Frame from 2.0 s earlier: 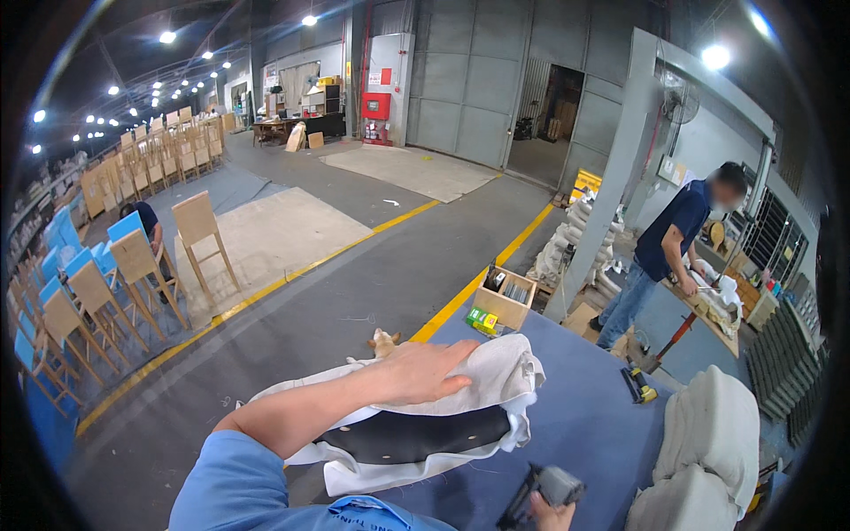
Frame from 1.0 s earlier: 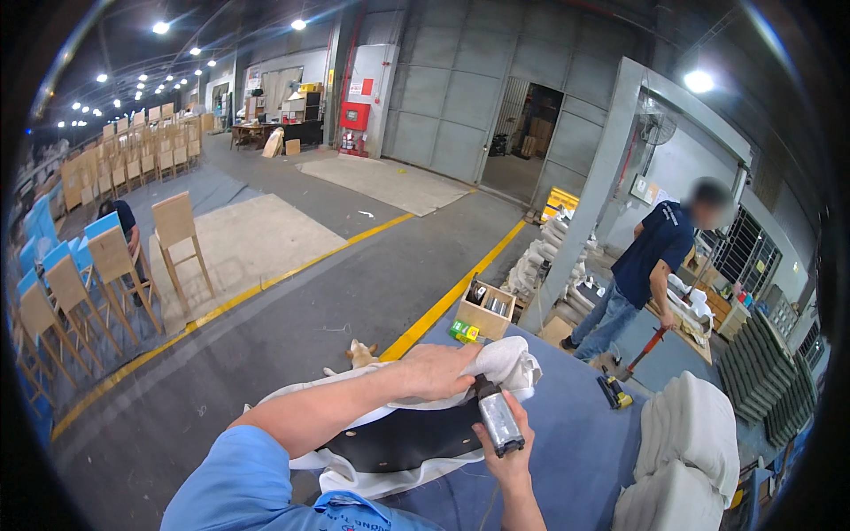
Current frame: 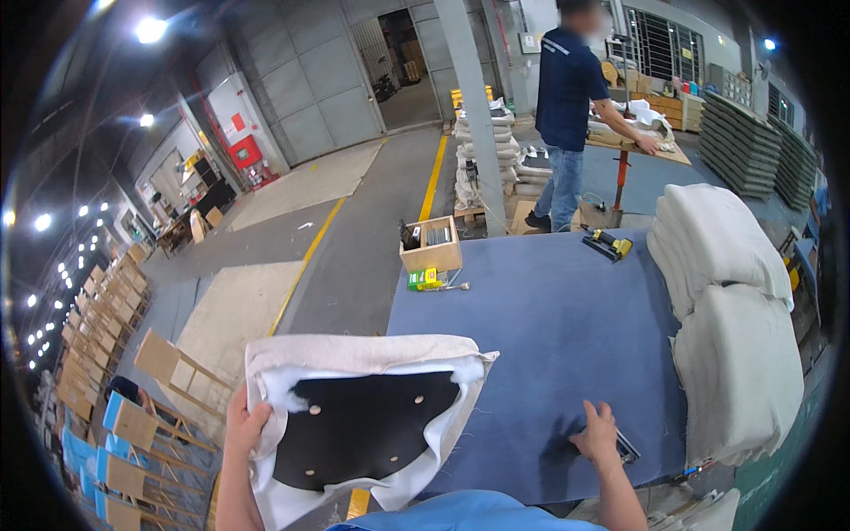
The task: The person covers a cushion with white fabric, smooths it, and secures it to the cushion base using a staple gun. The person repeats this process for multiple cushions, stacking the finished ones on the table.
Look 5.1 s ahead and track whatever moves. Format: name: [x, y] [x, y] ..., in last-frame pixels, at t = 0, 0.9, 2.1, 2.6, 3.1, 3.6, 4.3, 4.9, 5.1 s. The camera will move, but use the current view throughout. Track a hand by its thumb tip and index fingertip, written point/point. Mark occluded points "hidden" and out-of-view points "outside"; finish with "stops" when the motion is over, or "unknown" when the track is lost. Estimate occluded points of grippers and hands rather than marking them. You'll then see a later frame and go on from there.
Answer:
white fabric-covered cushion with black base: [361, 422] [316, 357] [473, 380] [444, 415] [435, 431] [445, 455] [488, 451] [527, 409] [523, 409]
left hand: [268, 405]/[265, 381] [299, 459]/[292, 433] [453, 413]/[452, 364] [471, 397]/[459, 364] [470, 396]/[454, 399] [466, 427]/[469, 423] [571, 421]/[584, 412] [537, 392]/[539, 378] [534, 374]/[547, 374]
right hand: [569, 441]/[584, 401] [394, 254]/[397, 239] [615, 402]/[577, 391] [612, 360]/[614, 348] [525, 406]/[519, 365] [500, 462]/[511, 454] [488, 468]/[507, 463] [429, 406]/[438, 397] [437, 405]/[444, 390]

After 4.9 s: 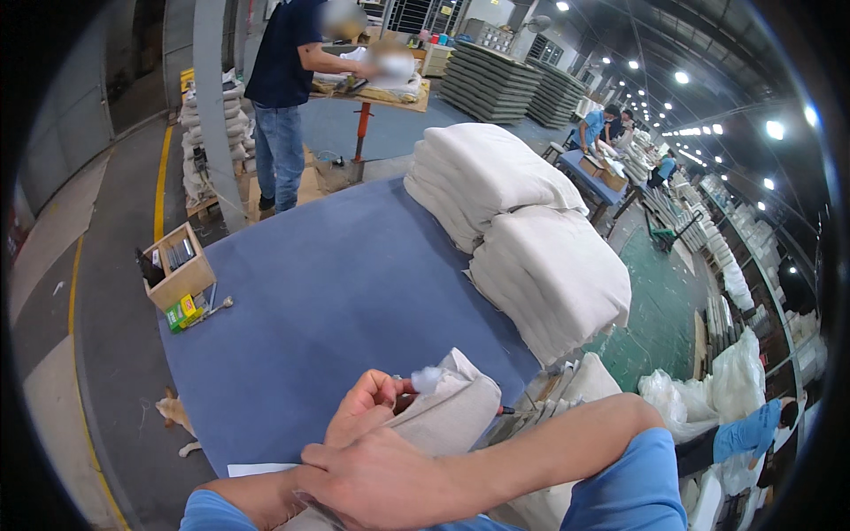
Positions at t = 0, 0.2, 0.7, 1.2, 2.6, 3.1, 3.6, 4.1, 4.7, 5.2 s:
white fabric-covered cushion with black base: [412, 438] [408, 441] [380, 473] [385, 476] [381, 483] [393, 469] [394, 464] [289, 423] [291, 427] [291, 420]
left hand: [400, 410]/[393, 396] [388, 397]/[400, 388] [426, 457]/[406, 450] [398, 421]/[410, 429] [407, 441]/[408, 447] [392, 448]/[398, 435] [403, 427]/[396, 423] [354, 400]/[343, 409] [336, 410]/[331, 412] [345, 415]/[341, 418]
right hand: [318, 505]/[316, 488] [322, 496]/[312, 474] [323, 518]/[319, 502] outside [468, 373]/[459, 350] outside/[349, 491] [469, 426]/[458, 406] [339, 378]/[321, 377] [409, 352]/[389, 338] [398, 376]/[390, 364]

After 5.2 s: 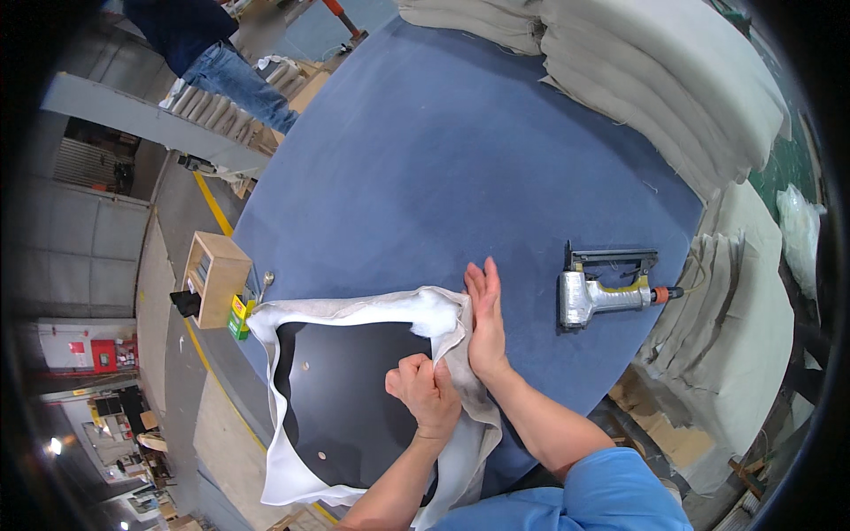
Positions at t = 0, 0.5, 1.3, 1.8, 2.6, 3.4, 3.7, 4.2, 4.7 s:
white fabric-covered cushion with black base: [365, 405] [362, 405] [356, 415] [365, 412] [366, 413] [364, 402] [346, 431] outside outside
silver pneumatic staple gun: [604, 287] [604, 287] [575, 288] [499, 337] [494, 347] [577, 262] stops
left hand: [441, 363]/[438, 368] [448, 357]/[442, 365] [451, 348]/[448, 355] [453, 344]/[451, 349] [455, 344]/[456, 350] [372, 477]/[377, 481] [365, 476]/[370, 476] outside/[241, 509] outside
right hand: [498, 288]/[486, 261] [451, 394]/[467, 341] [576, 316]/[569, 265] [510, 369]/[477, 328] [507, 367]/[469, 332] [408, 255]/[411, 256] [391, 289]/[397, 319] outside outside

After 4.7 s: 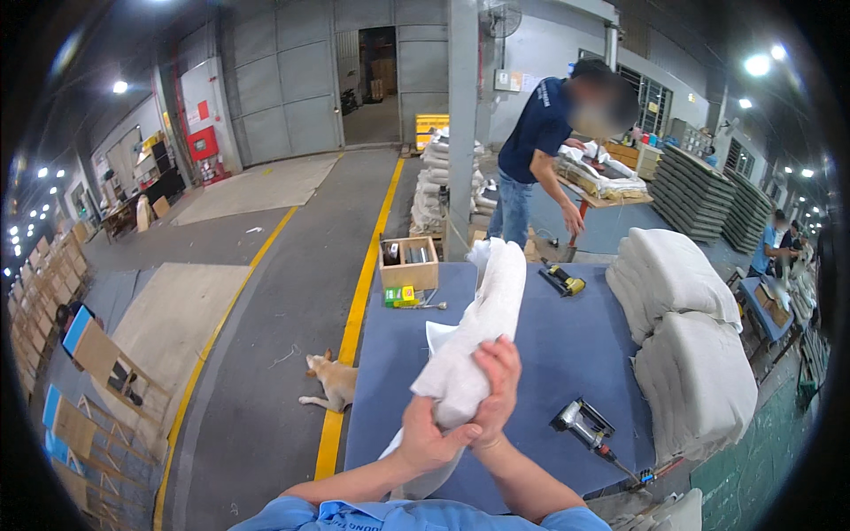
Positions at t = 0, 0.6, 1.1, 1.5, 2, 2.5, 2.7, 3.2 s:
white fabric-covered cushion with black base: [467, 352] [439, 372] [435, 409] [410, 440] [437, 462] [437, 467] [452, 462] [481, 455]
left hand: [475, 425]/[455, 372] [429, 489]/[409, 454] [364, 454]/[374, 433] [292, 312]/[316, 310] [233, 417]/[272, 401] [244, 462]/[264, 447] [258, 493]/[266, 482] outside
right hand: [495, 396]/[474, 356] [475, 254]/[469, 244] [383, 365]/[398, 282] [479, 490]/[469, 445] [552, 447]/[519, 459] [516, 444]/[502, 462] [527, 441]/[506, 462] [527, 458]/[510, 481]

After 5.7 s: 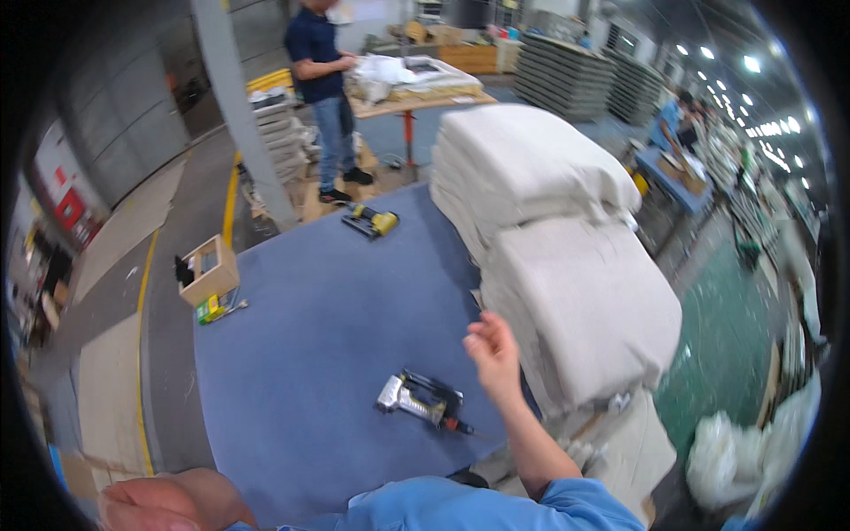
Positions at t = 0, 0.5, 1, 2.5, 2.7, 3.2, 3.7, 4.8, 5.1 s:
cushion draped in white fabric: [624, 465] [624, 465] [624, 465] outside [554, 524] [288, 435] [280, 435] [307, 443] [291, 431]
right hand: [468, 339]/[481, 313] [428, 512]/[440, 501] outside outside outside [389, 484]/[397, 463] [390, 447]/[391, 450] outside outside

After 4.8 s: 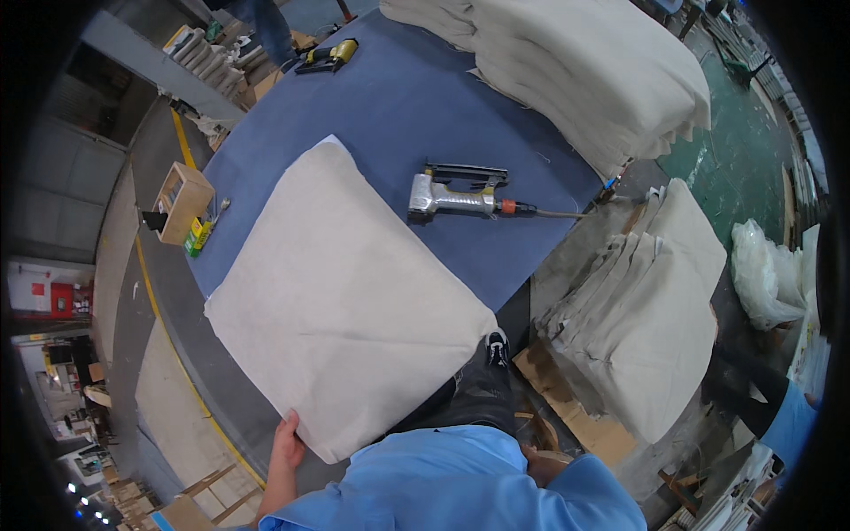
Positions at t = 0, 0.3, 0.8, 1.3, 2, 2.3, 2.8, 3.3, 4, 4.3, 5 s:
cushion draped in white fabric: [343, 303] [342, 299] [339, 305] [326, 304] [345, 330] [348, 332] [353, 339] [326, 343] [325, 339] [322, 348] [322, 326]
left hand: [292, 409]/[299, 403] [302, 412]/[306, 407] [309, 418]/[311, 414] [315, 421]/[317, 416] [285, 437]/[302, 423] [296, 441]/[308, 428] [388, 404]/[374, 380] [279, 417]/[292, 413] [281, 402]/[290, 395] [278, 407]/[285, 397] [270, 384]/[277, 383]
right hand: [506, 453]/[509, 457] [495, 431]/[498, 434] [497, 392]/[503, 394] [463, 285]/[466, 279] [472, 308]/[462, 314] [481, 331]/[479, 333] [497, 310]/[492, 306] [417, 250]/[422, 259] [430, 244]/[437, 252] [441, 225]/[442, 232] [420, 206]/[434, 211]

